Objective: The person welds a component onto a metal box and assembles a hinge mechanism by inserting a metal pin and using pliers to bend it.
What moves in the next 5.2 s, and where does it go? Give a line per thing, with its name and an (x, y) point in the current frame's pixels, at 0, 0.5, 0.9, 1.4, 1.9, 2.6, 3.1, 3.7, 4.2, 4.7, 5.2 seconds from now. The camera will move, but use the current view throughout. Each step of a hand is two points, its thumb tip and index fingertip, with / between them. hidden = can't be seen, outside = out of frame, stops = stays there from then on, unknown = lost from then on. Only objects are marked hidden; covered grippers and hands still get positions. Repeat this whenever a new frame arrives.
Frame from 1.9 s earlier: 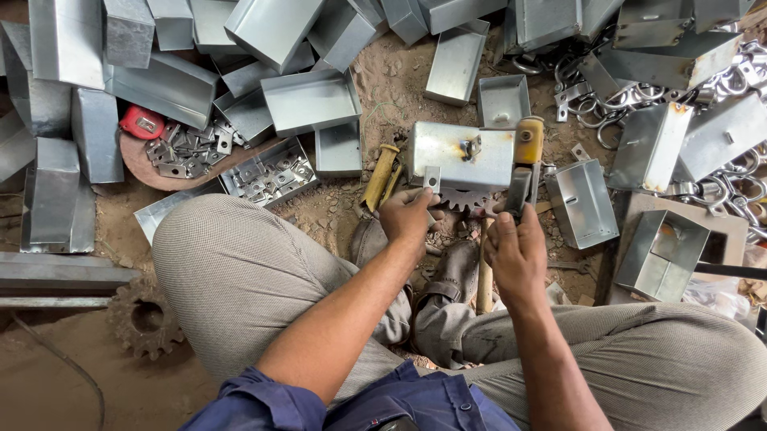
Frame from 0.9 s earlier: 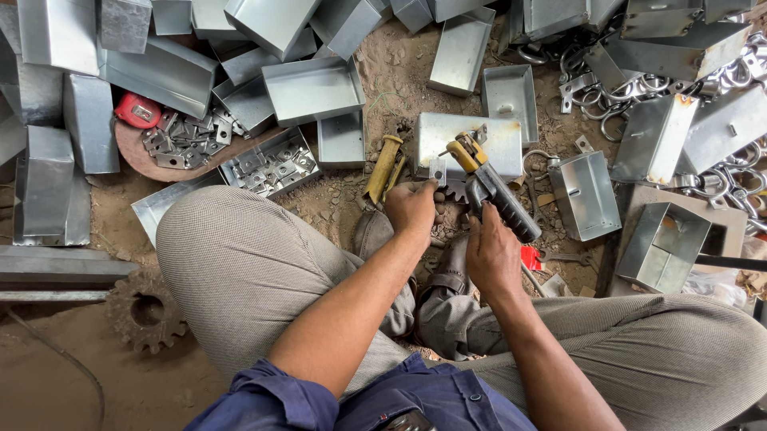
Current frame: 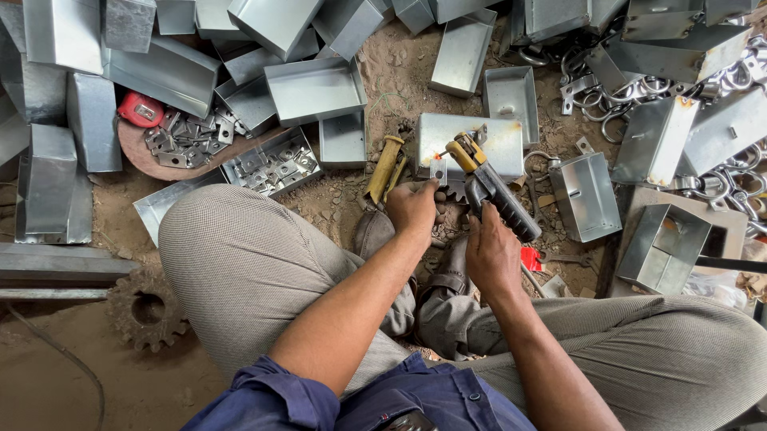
yellow and black welding electrode holder: (490, 186) (491, 186) (488, 184) (490, 182) (498, 183) (489, 185) (492, 187) (507, 182) (505, 189) stops
left hand: (435, 183)/(436, 187) (437, 184)/(437, 187) (436, 182)/(437, 187) (436, 180)/(437, 187) (435, 179)/(436, 187) (436, 182)/(438, 188) (435, 184)/(438, 189) (435, 180)/(439, 186) (438, 177)/(439, 184) (467, 205)/(470, 228) (493, 219)/(484, 236)
right hand: (473, 219)/(483, 208) (474, 218)/(482, 209) (474, 220)/(480, 215) (476, 219)/(473, 213) (480, 217)/(488, 206) (474, 219)/(482, 205) (474, 221)/(480, 208) (483, 218)/(494, 202) (486, 223)/(494, 212) (486, 220)/(494, 208) (493, 228)/(496, 207)

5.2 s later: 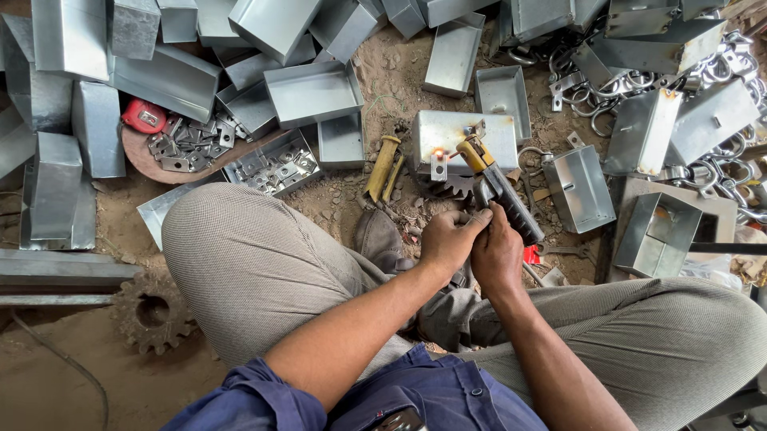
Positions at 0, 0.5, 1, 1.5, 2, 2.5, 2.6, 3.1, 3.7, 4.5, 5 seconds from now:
left hand: (486, 215)/(479, 233) (486, 214)/(476, 232) (487, 215)/(483, 233) (493, 218)/(482, 223) (487, 217)/(480, 226) (486, 218)/(481, 226) (490, 220)/(483, 226) (488, 213)/(494, 245) (476, 212)/(492, 237) (475, 215)/(484, 234) (474, 216)/(485, 237)
right hand: (487, 224)/(489, 203) (470, 238)/(488, 203) (467, 244)/(485, 207) (494, 221)/(495, 201) (482, 223)/(490, 203) (476, 228)/(486, 205) (478, 224)/(487, 207) (491, 213)/(494, 196) (482, 219)/(479, 201) (484, 221)/(480, 207) (474, 222)/(476, 198)

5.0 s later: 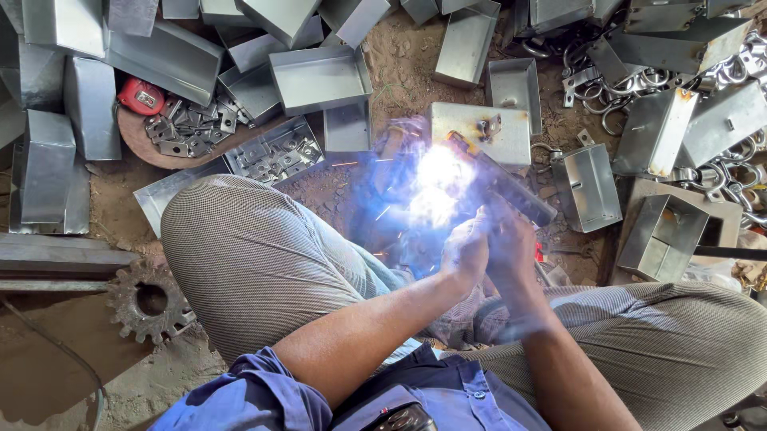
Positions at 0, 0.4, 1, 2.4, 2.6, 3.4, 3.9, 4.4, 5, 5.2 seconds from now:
yellow and black welding electrode holder: (497, 177) (541, 162) (591, 145) (598, 150) (600, 150) (607, 180) (606, 176) (568, 162) (578, 141) (556, 155)
small metal tab with hole: hidden hidden (493, 226) hidden (518, 239) (511, 156) (507, 115) stops
left hand: (482, 212)/(492, 233) (498, 210)/(502, 222) (501, 237)/(495, 190) (499, 175)/(512, 182) (514, 236)/(531, 216) (492, 251)/(497, 240) (507, 100)/(512, 84) (495, 107)/(502, 92) (495, 110)/(503, 88) (497, 105)/(504, 86)
right hand: (483, 218)/(485, 194) (519, 198)/(525, 187) (566, 180)/(559, 183) (586, 176)/(567, 179) (592, 176)/(571, 178) (608, 195)/(595, 190) (577, 199)/(563, 201) (550, 191)/(535, 197) (555, 170)/(539, 183) (535, 173)/(528, 188)

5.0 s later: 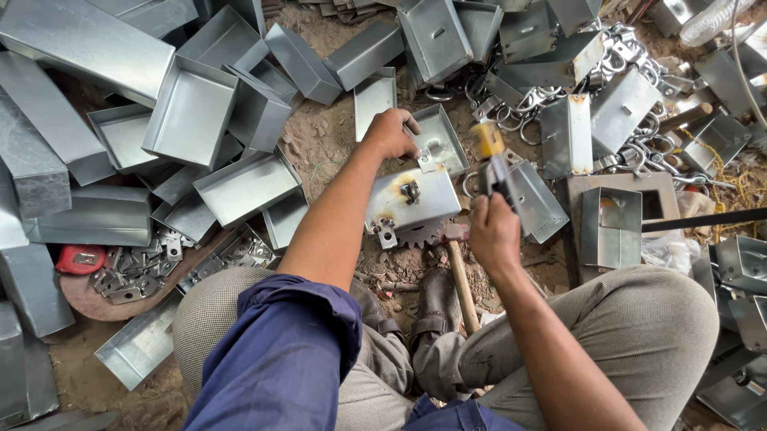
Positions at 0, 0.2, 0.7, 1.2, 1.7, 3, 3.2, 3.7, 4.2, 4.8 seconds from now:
yellow and black welding electrode holder: (494, 166) (482, 183) (475, 186) (473, 185) (475, 183) (482, 182) (482, 184) (476, 185) (474, 189) (493, 190)
right hand: (485, 199)/(477, 213) (470, 205)/(470, 218) (459, 209)/(468, 222) (458, 210)/(467, 223) (460, 208)/(468, 221) (470, 200)/(470, 207) (468, 209)/(472, 223) (460, 211)/(469, 227) (461, 210)/(464, 226) (475, 206)/(476, 217)

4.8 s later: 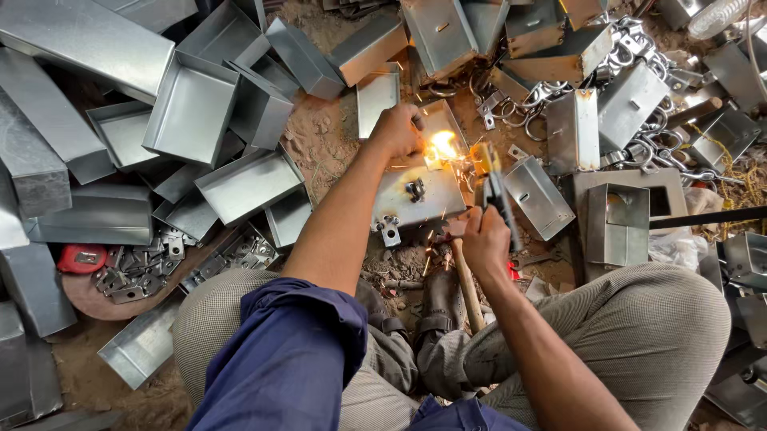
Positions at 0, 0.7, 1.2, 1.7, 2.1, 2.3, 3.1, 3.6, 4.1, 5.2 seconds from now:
yellow and black welding electrode holder: (495, 189) (482, 185) (479, 185) (498, 184) (498, 179) (496, 179) (472, 177) stops
left hand: (418, 147)/(415, 131) (424, 152)/(419, 132) (422, 152)/(418, 133) (417, 135)/(417, 127) (423, 150)/(419, 133) (423, 151)/(420, 134) (392, 88)/(407, 87) (348, 123)/(356, 119) (349, 129)/(353, 120) (349, 125)/(350, 117)
right hand: (477, 205)/(478, 216) (465, 210)/(474, 223) (462, 217)/(471, 223) (474, 215)/(480, 222) (486, 204)/(484, 217) (481, 203)/(483, 217) (463, 206)/(471, 213) (463, 209)/(470, 215) (463, 226)/(472, 219) (464, 208)/(475, 217)

